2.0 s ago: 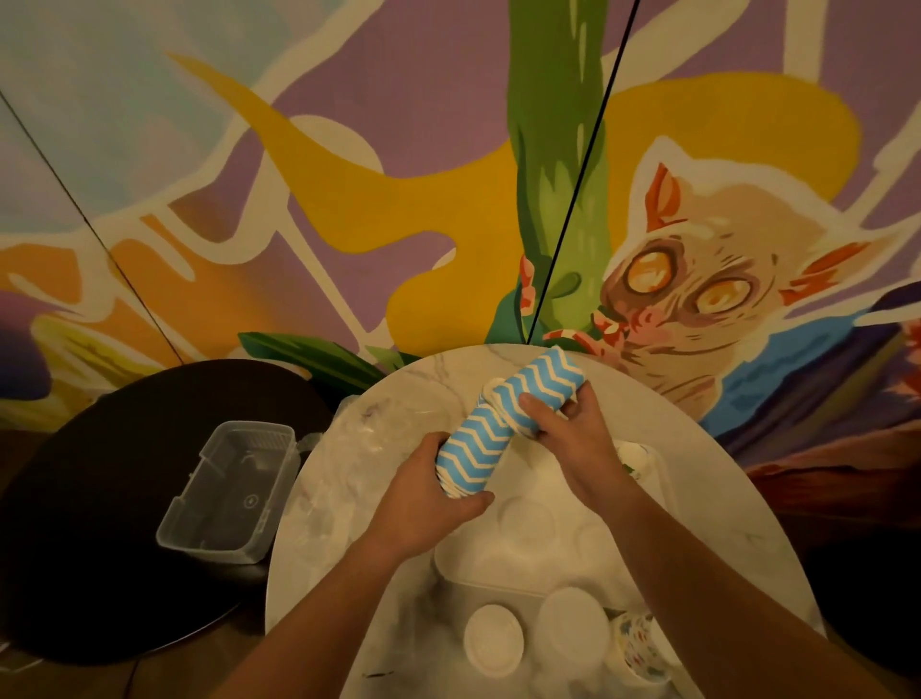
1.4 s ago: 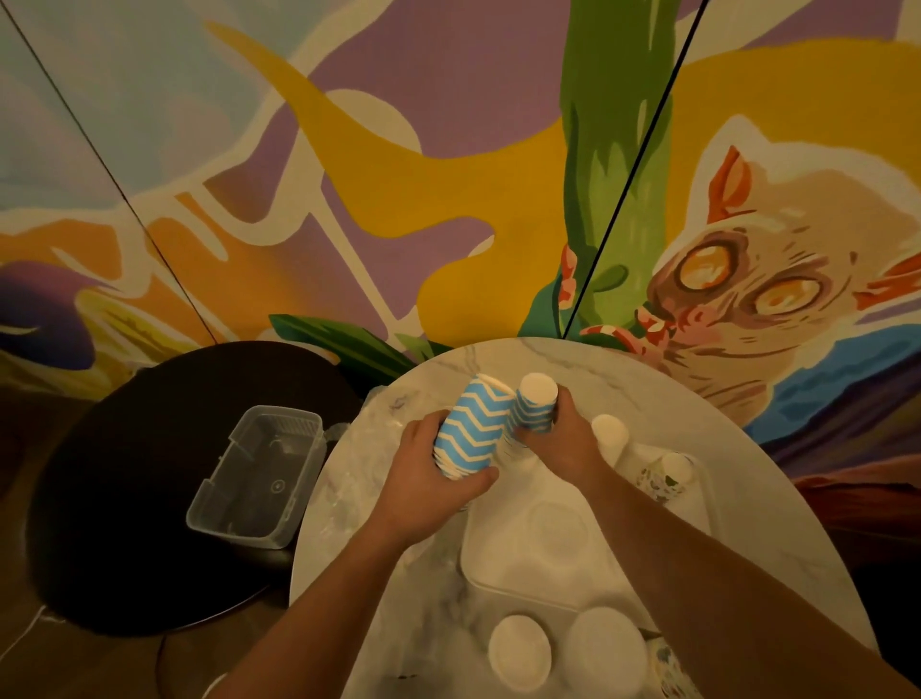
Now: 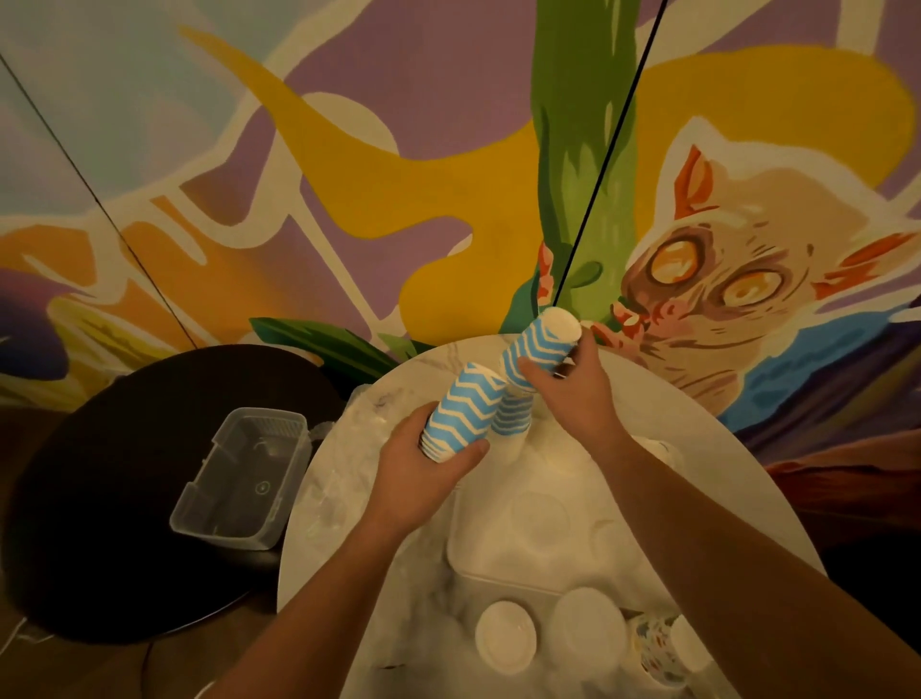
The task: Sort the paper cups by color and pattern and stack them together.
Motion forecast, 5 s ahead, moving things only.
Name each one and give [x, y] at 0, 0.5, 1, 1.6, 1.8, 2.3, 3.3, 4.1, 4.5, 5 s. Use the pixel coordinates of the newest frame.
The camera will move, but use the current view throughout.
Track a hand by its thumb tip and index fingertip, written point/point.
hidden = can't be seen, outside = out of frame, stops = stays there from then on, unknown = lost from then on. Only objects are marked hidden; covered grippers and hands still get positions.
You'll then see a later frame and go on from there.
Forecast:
stack of blue zigzag paper cups: [462, 414] [456, 409] [518, 431] [474, 421] [455, 406] [466, 406] [472, 415] [491, 405] [529, 423] [473, 402]
blue zigzag paper cup: [541, 346] [510, 398] [510, 398] [510, 398] [510, 398] hidden hidden hidden hidden hidden
blue zigzag paper cup: hidden hidden [545, 403] [565, 353] [530, 352] [515, 390] [515, 390] hidden hidden hidden
blue zigzag paper cup: hidden hidden hidden hidden hidden hidden [574, 334] [522, 383] stops
blue zigzag paper cup: hidden hidden hidden hidden hidden hidden hidden hidden [569, 403] [578, 335]
left hand: [483, 443]/[462, 414] [477, 438]/[451, 403] [542, 477]/[524, 418] [496, 463]/[471, 426] [477, 442]/[451, 407] [487, 443]/[462, 404] [497, 455]/[459, 406] [517, 447]/[483, 388] [543, 473]/[512, 395] [489, 449]/[458, 406]
right hand: [520, 359]/[551, 326] [504, 419]/[538, 373] [522, 431]/[540, 386] [545, 367]/[574, 337] [509, 366]/[541, 331] [529, 404]/[555, 375] [569, 329]/[594, 310] [539, 410]/[542, 381] [556, 402]/[564, 381] [567, 332]/[602, 310]

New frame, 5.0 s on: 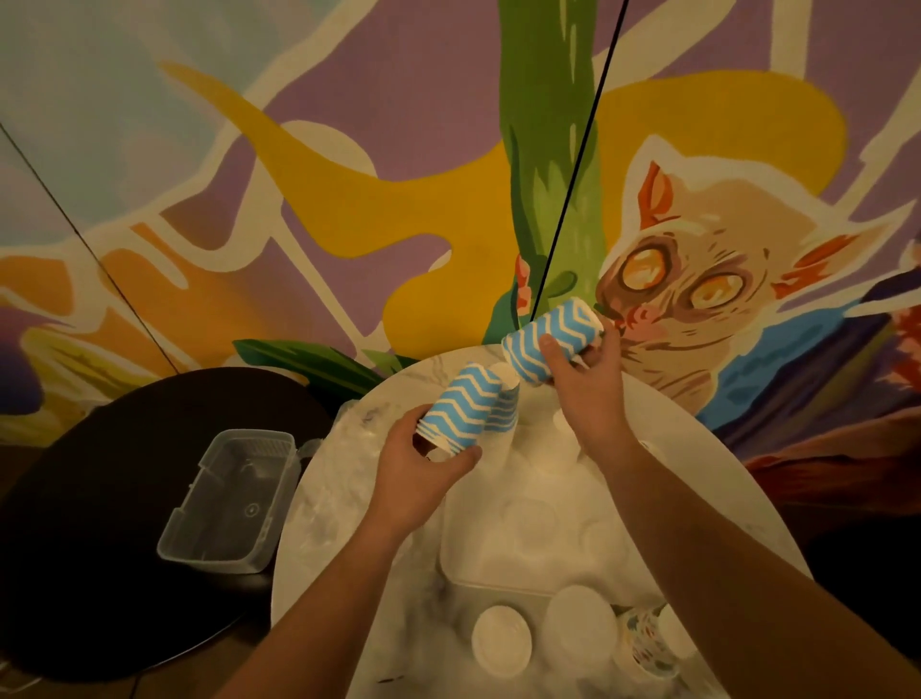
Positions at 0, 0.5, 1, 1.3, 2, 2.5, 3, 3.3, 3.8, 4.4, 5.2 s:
stack of blue zigzag paper cups: [459, 409] [421, 381] [479, 329] [498, 363] [497, 389] stops
blue zigzag paper cup: [554, 340] [496, 391] [503, 397] hidden hidden hidden hidden hidden hidden hidden hidden
stack of white paper cups: [700, 638] [700, 638] [700, 638] [700, 638] [700, 638] [700, 638] [695, 618] [751, 595] [718, 505] [607, 479] [493, 454]
white paper cup: hidden hidden hidden hidden hidden hidden hidden hidden hidden [734, 492] [592, 406]
left hand: [476, 454]/[444, 414] [440, 412]/[414, 388] [507, 365]/[477, 337] [521, 400]/[488, 363] [526, 493]/[481, 454] [742, 644]/[753, 605] [770, 684]/[790, 620] [784, 671]/[775, 564] [802, 619]/[749, 495] [652, 559]/[614, 469] [512, 497]/[481, 447]
right hand: [545, 338]/[576, 316] [487, 427]/[506, 383] [543, 440]/[555, 395] [575, 464]/[585, 422] [745, 515]/[728, 492] outside/[795, 615] [706, 686]/[735, 616] [768, 653]/[797, 603] [818, 548]/[784, 503] [696, 487]/[670, 468] [559, 428]/[595, 392]

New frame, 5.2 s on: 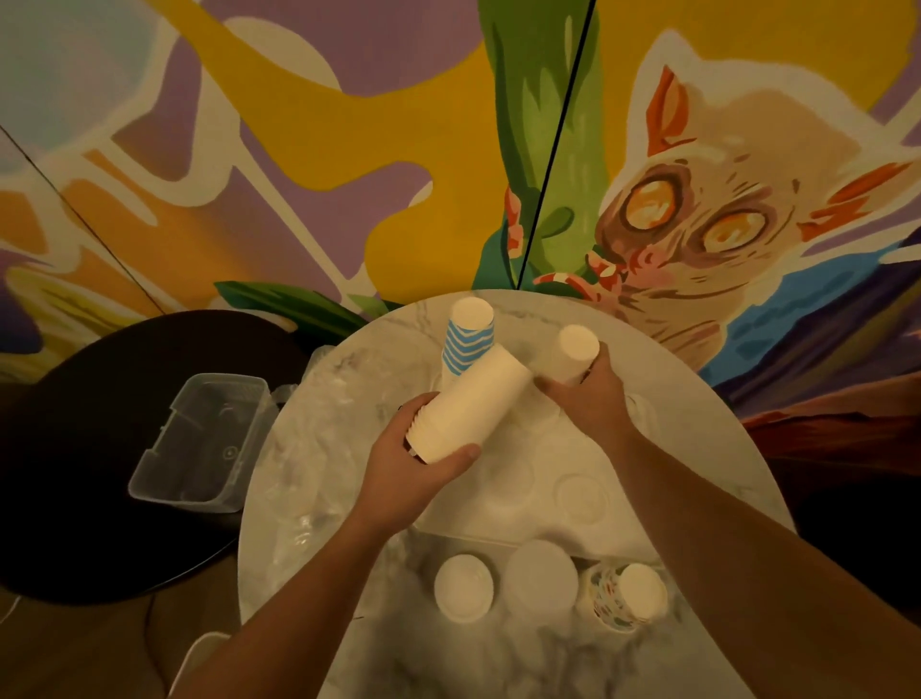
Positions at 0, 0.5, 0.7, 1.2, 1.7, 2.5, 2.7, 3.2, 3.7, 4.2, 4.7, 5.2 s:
stack of white paper cups: [468, 405] [501, 414] [541, 423] [547, 429] [482, 403] [550, 405] [559, 410] [504, 400] [503, 387] [550, 326] [544, 364] [538, 385]
white paper cup: [570, 357] [552, 375] [552, 375] [552, 375] hidden hidden hidden hidden hidden hidden hidden hidden
white paper cup: hidden hidden [593, 401] [632, 411] [588, 342] [564, 377] [564, 377] [564, 377] hidden hidden hidden hidden
white paper cup: hidden hidden hidden hidden hidden hidden [616, 388] [644, 342] [556, 377] hidden hidden hidden
left hand: [472, 452]/[442, 398] [509, 462]/[472, 399] [565, 478]/[512, 387] [568, 478]/[526, 395] [492, 448]/[458, 400] [576, 457]/[523, 377] [583, 475]/[536, 378] [522, 439]/[483, 385] [520, 417]/[484, 370] [594, 368]/[545, 322] [575, 401]/[531, 363] [577, 449]/[524, 383]
right hand: [534, 380]/[579, 343] [573, 422]/[575, 394] [560, 418]/[558, 390] [611, 408]/[608, 383] [561, 351]/[612, 314] [564, 413]/[570, 377] [587, 415]/[598, 377] [629, 346]/[657, 326] [521, 407]/[552, 369] [568, 410]/[590, 370] [640, 439]/[661, 399] [688, 542]/[686, 494]

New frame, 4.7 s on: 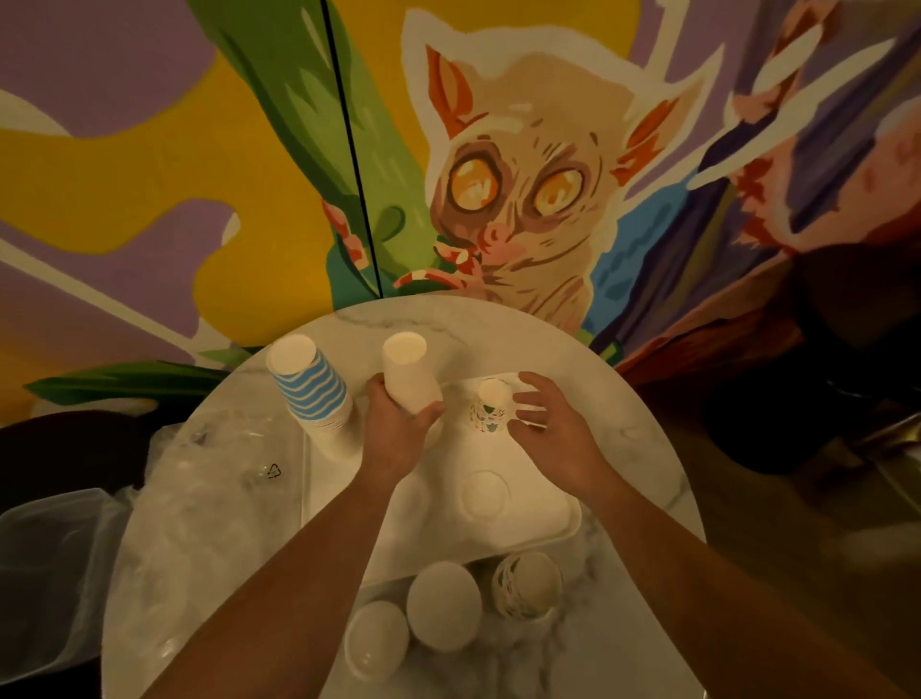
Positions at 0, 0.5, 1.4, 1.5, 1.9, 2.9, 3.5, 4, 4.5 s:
stack of white paper cups: [412, 373] [409, 396] stops
stack of colorful patterned paper cups: [527, 585] [527, 585] [540, 586] [548, 577] [580, 561] [449, 464] [433, 445] [485, 438] [430, 440]
colorful patterned paper cup: hidden hidden hidden hidden hidden [565, 394] [493, 394] [490, 391] hidden
colorful patterned paper cup: hidden hidden hidden hidden hidden hidden hidden [527, 408] [513, 362]
left hand: [444, 405]/[392, 378] [456, 453]/[390, 402] [498, 597]/[492, 549] [493, 597]/[485, 548] [593, 634]/[542, 508] [467, 504]/[432, 447] [449, 480]/[409, 429] [511, 468]/[465, 409] [452, 464]/[407, 423]
right hand: [509, 425]/[518, 380] [577, 509]/[563, 465] [516, 629]/[533, 559] [526, 615]/[541, 555] [576, 594]/[552, 538] [544, 401]/[552, 383] [475, 426]/[502, 379] [508, 426]/[509, 394] [495, 379]/[523, 343]

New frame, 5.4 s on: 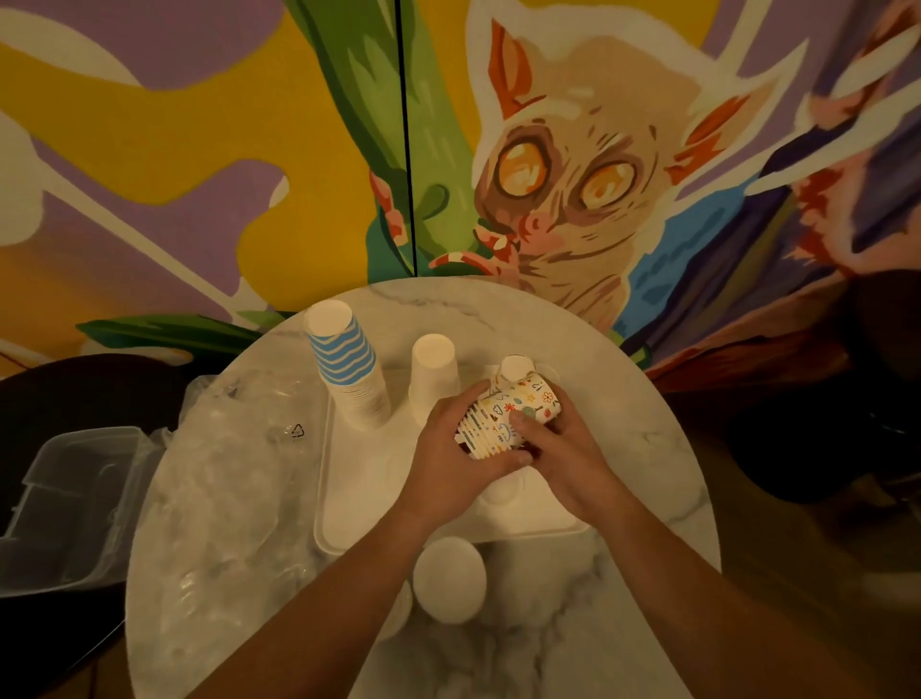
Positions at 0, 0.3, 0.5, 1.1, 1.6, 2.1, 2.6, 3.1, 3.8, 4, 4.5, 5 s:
stack of colorful patterned paper cups: [499, 419] [484, 421] [469, 415] [475, 408] [506, 412] [445, 404] [457, 407] [502, 423] [466, 411] [460, 396] [465, 397] [504, 336]
colorful patterned paper cup: [530, 399] [554, 390] [565, 354] [517, 372] [517, 372] hidden hidden hidden hidden hidden hidden hidden
colorful patterned paper cup: hidden hidden hidden hidden [549, 394] [532, 349] [516, 374] [516, 374] [516, 374] [516, 374] hidden hidden
colorful patterned paper cup: hidden hidden hidden hidden hidden hidden hidden [533, 409] [565, 365] [573, 342] [514, 368] hidden
left hand: [530, 453]/[485, 382] [516, 456]/[470, 385] [492, 447]/[448, 394] [494, 441]/[454, 386] [533, 457]/[485, 381] [469, 429]/[439, 393] [481, 430]/[448, 390] [540, 473]/[487, 387] [492, 430]/[461, 396] [480, 411]/[452, 381] [490, 408]/[456, 373] [535, 352]/[495, 328]
right hand: [512, 413]/[518, 378] [539, 392]/[553, 365] [545, 355]/[583, 326] [550, 395]/[554, 347] [528, 407]/[542, 368] [515, 363]/[545, 312] [525, 390]/[546, 338] [518, 416]/[524, 376] [565, 361]/[567, 343] [570, 334]/[579, 315] [495, 398]/[509, 340] [545, 408]/[572, 360]

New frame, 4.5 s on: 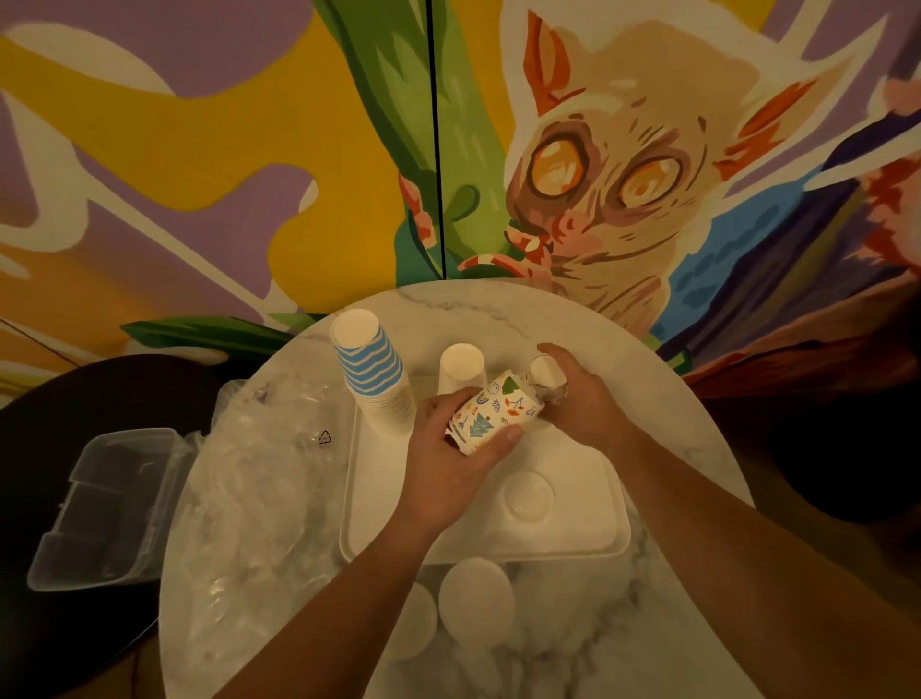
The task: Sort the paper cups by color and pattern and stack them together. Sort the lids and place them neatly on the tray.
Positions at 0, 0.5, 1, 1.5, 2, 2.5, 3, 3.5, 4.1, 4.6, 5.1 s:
stack of colorful patterned paper cups: [494, 412] [535, 346] [532, 378] [537, 387] stops
stack of translucent plastic lids: [476, 602] [476, 602] [476, 602] [476, 602] [476, 602] [474, 611] [474, 610] [490, 612] [451, 589] [435, 567] [369, 541]
left hand: [521, 428]/[485, 389] [570, 366]/[526, 339] [562, 400]/[526, 371] [564, 445]/[536, 402] [393, 528]/[402, 521] [457, 625]/[448, 585] [457, 632]/[456, 586] [467, 644]/[473, 595] [480, 597]/[468, 534] [472, 630]/[439, 511] [404, 581]/[366, 498]
right hand: [525, 410]/[540, 349] [579, 423]/[608, 372] [588, 453]/[612, 412] [593, 472]/[603, 434] [565, 552]/[551, 530] [473, 599]/[483, 588] [456, 609]/[469, 592] [466, 634]/[514, 574] [460, 677]/[479, 538] [446, 616]/[464, 540] [479, 508]/[481, 476]

